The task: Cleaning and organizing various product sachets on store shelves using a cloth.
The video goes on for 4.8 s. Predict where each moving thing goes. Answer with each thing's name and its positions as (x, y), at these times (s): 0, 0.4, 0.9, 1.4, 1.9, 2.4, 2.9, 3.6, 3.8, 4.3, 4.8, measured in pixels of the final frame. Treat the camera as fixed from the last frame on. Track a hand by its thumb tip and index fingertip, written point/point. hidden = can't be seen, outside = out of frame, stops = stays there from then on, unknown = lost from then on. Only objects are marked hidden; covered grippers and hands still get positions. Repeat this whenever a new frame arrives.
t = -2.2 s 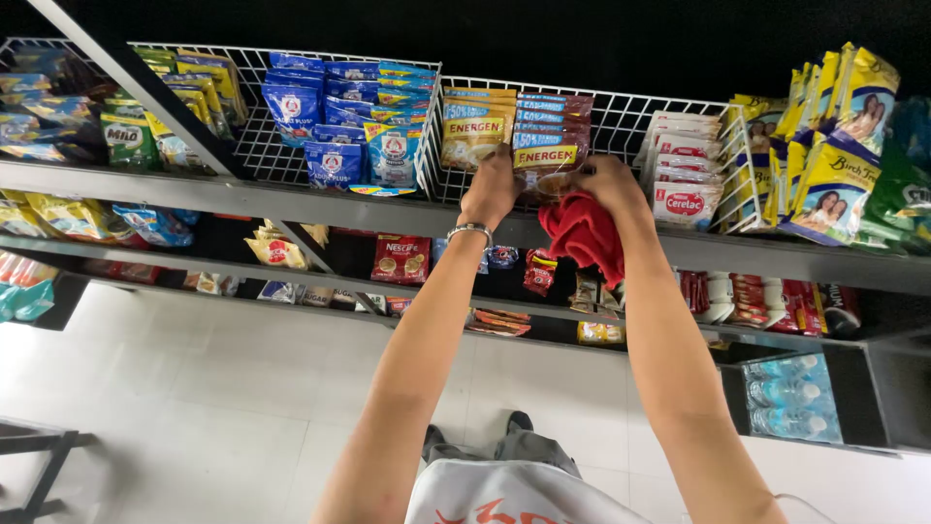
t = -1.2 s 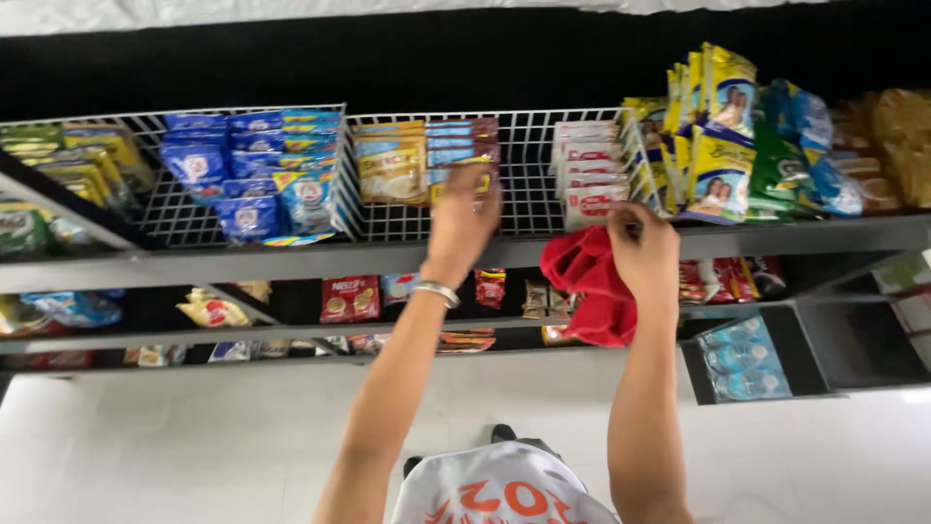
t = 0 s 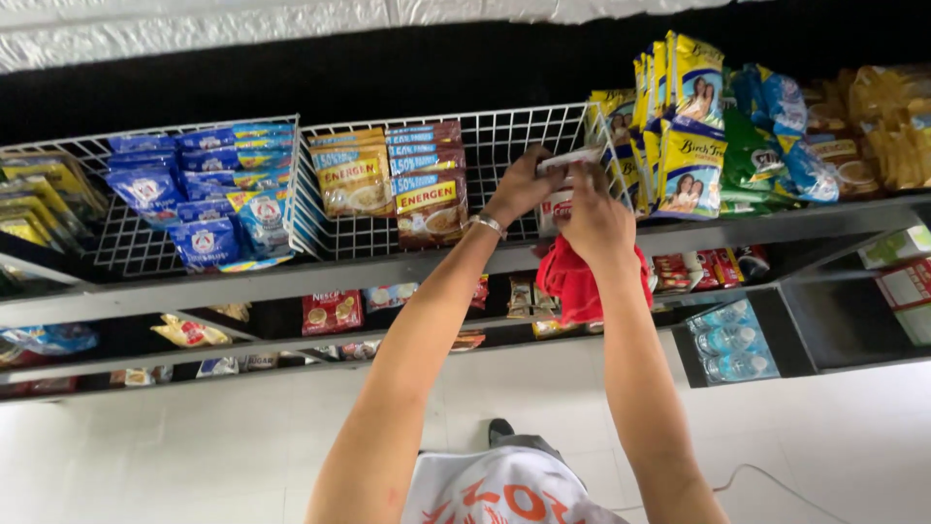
red cloth: (577, 282) (575, 280) (593, 267) (587, 250) (577, 289) (548, 288) (541, 274) outside outside outside outside
bunch of white Cerelac sachets: (564, 186) (566, 187) (559, 195) (550, 190) (572, 193) (574, 182) (542, 152) (124, 475) outside outside outside
left hand: (564, 172)/(553, 163) (559, 222)/(563, 174) (558, 234)/(561, 179) (558, 223)/(558, 171) (567, 226)/(568, 164) (574, 220)/(565, 158) (544, 186)/(538, 134) (202, 495)/(167, 448) outside outside outside
right hand: (558, 219)/(577, 160) (560, 224)/(573, 148) (561, 219)/(572, 178) (562, 196)/(560, 169) (561, 231)/(596, 190) (552, 229)/(598, 184) (557, 221)/(583, 170) (184, 477)/(173, 414) outside outside outside

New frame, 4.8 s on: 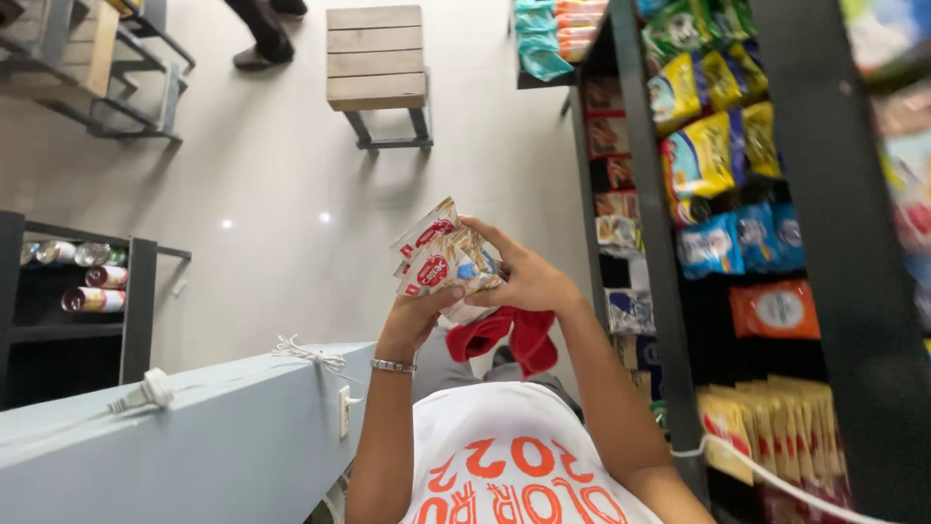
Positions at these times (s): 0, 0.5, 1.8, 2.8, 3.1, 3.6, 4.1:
red cloth: (505, 336) (373, 174) (399, 86) (398, 42) stops
bunch of white Cerelac sachets: (445, 258) (331, 70) (372, 61) (358, 46) stops
left hand: (458, 293)/(453, 256) (349, 99)/(328, 85) (375, 81)/(357, 82) (348, 140)/(334, 133) (347, 197)/(323, 189) (455, 295)/(441, 285) (459, 317)/(453, 321)
right hand: (471, 305)/(462, 216) (351, 113)/(369, 67) (407, 53)/(413, 59) (417, 128)/(424, 114) (423, 177)/(410, 161) (487, 210)/(471, 214) (472, 236)/(467, 233)

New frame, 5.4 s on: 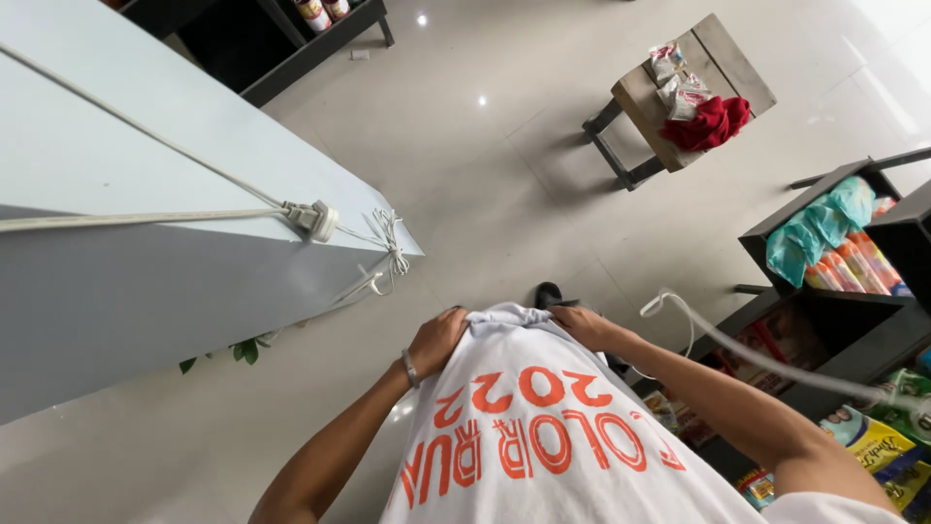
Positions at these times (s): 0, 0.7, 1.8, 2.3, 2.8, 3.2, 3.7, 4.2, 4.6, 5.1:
red cloth: (708, 124) (708, 124) (708, 124) (708, 124) (708, 124) (725, 116) (695, 132) (717, 123) outside (901, 34)
white Cerelac sachet: hidden hidden hidden hidden (680, 78) (680, 78) (680, 78) (664, 90) outside (833, 32)
left hand: (468, 322)/(464, 321) (466, 363)/(454, 357) (509, 306)/(500, 304) (607, 206)/(607, 204) (677, 64)/(682, 57) (668, 97)/(665, 97) (655, 123)/(641, 128) (660, 92)/(655, 95) outside (829, 29)/(806, 47)
right hand: (550, 317)/(547, 309) (564, 319)/(560, 313) (588, 321)/(579, 315) (733, 229)/(720, 209) (746, 103)/(762, 99) (712, 116)/(726, 123) (692, 131)/(721, 124) (737, 108)/(752, 108) outside outside

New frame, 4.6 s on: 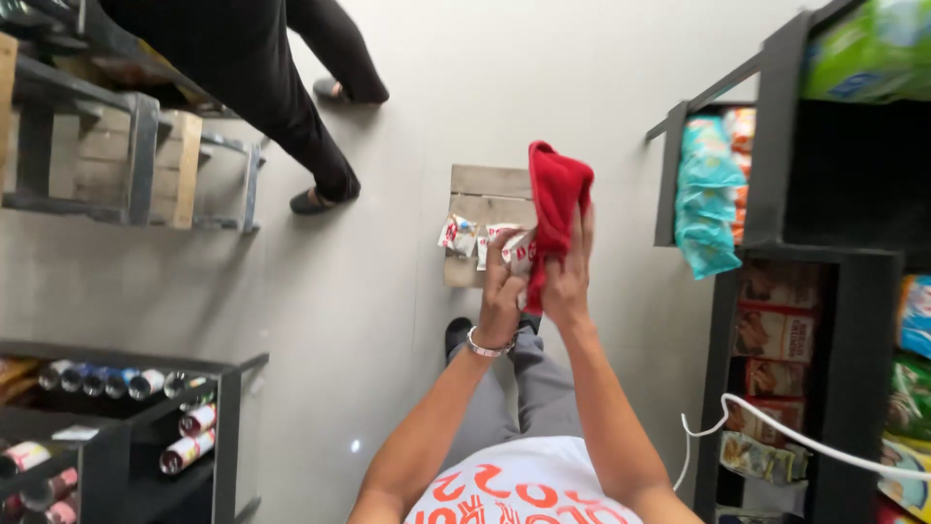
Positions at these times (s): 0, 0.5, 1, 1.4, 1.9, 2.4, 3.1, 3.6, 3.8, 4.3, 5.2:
red cloth: (557, 211) (629, 331) outside outside outside outside outside outside outside outside outside
white Cerelac sachet: (519, 255) (577, 341) outside outside outside outside outside outside outside outside outside
left hand: (518, 275)/(513, 229) (572, 363)/(569, 363) outside outside outside outside outside outside outside outside outside
right hand: (554, 253)/(574, 202) (649, 387)/(677, 347) outside outside outside outside outside outside outside outside outside

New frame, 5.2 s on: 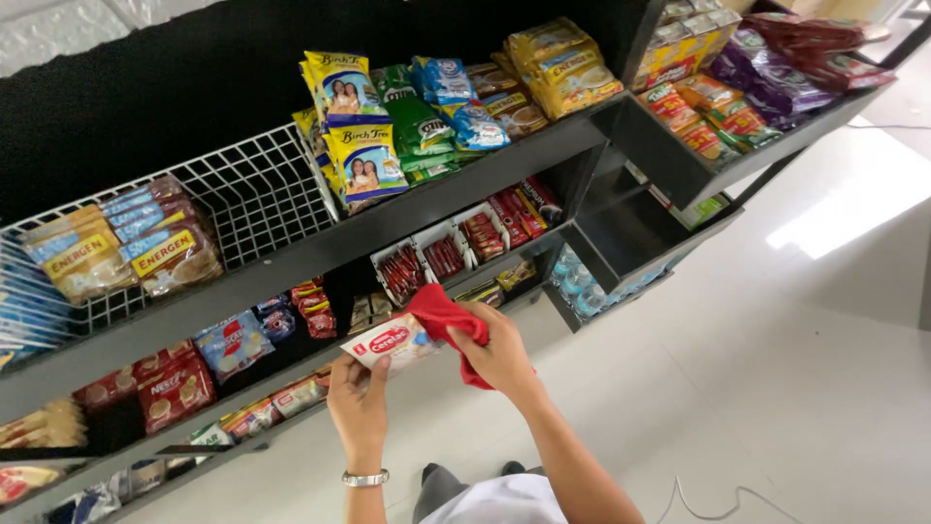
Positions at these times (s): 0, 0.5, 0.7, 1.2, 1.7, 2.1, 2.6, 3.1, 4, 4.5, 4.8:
red cloth: (454, 327) (406, 327) (309, 334) (266, 274) (276, 278) (278, 273) (293, 228) (310, 229) (197, 377) outside outside
white Cerelac sachet: (390, 345) (277, 339) (259, 297) (227, 213) (240, 217) (251, 201) (274, 147) (286, 151) (222, 180) hidden hidden
left hand: (385, 360)/(372, 348) (267, 354)/(261, 344) (247, 317)/(239, 314) (216, 238)/(210, 230) (241, 239)/(206, 214) (226, 229)/(217, 202) (245, 165)/(247, 158) (264, 168)/(264, 163) (153, 398)/(133, 382) outside outside
right hand: (451, 328)/(456, 307) (413, 296)/(404, 281) (316, 300)/(315, 275) (264, 234)/(268, 200) (263, 238)/(281, 197) (259, 227)/(283, 186) (269, 173)/(290, 134) (275, 184)/(301, 159) (200, 359)/(196, 329) outside outside

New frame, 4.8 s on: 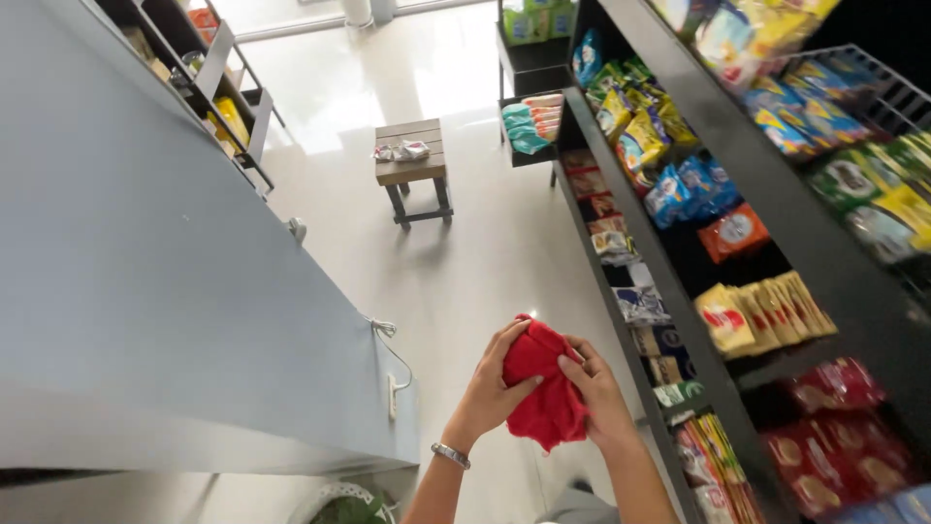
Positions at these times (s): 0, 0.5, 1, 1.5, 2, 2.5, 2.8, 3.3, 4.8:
red cloth: (544, 381) (515, 192) (401, 134) (384, 117) (387, 125) (392, 148) (383, 117) (380, 23) (531, 64)
white Cerelac sachet: (383, 153) (383, 153) (383, 153) (383, 153) (383, 153) (393, 154) (375, 131) hidden (508, 35)
left hand: (538, 380)/(528, 321) (509, 192)/(501, 152) (387, 112)/(385, 98) (369, 104)/(365, 100) (371, 150)/(368, 156) (388, 159)/(381, 164) (375, 138)/(378, 138) (375, 58)/(384, 47) (501, 19)/(524, 4)
right hand: (563, 358)/(555, 338) (520, 180)/(510, 177) (408, 123)/(405, 130) (390, 108)/(386, 108) (391, 117)/(392, 119) (398, 140)/(402, 144) (386, 115)/(392, 117) (372, 25)/(389, 31) (503, 57)/(518, 74)

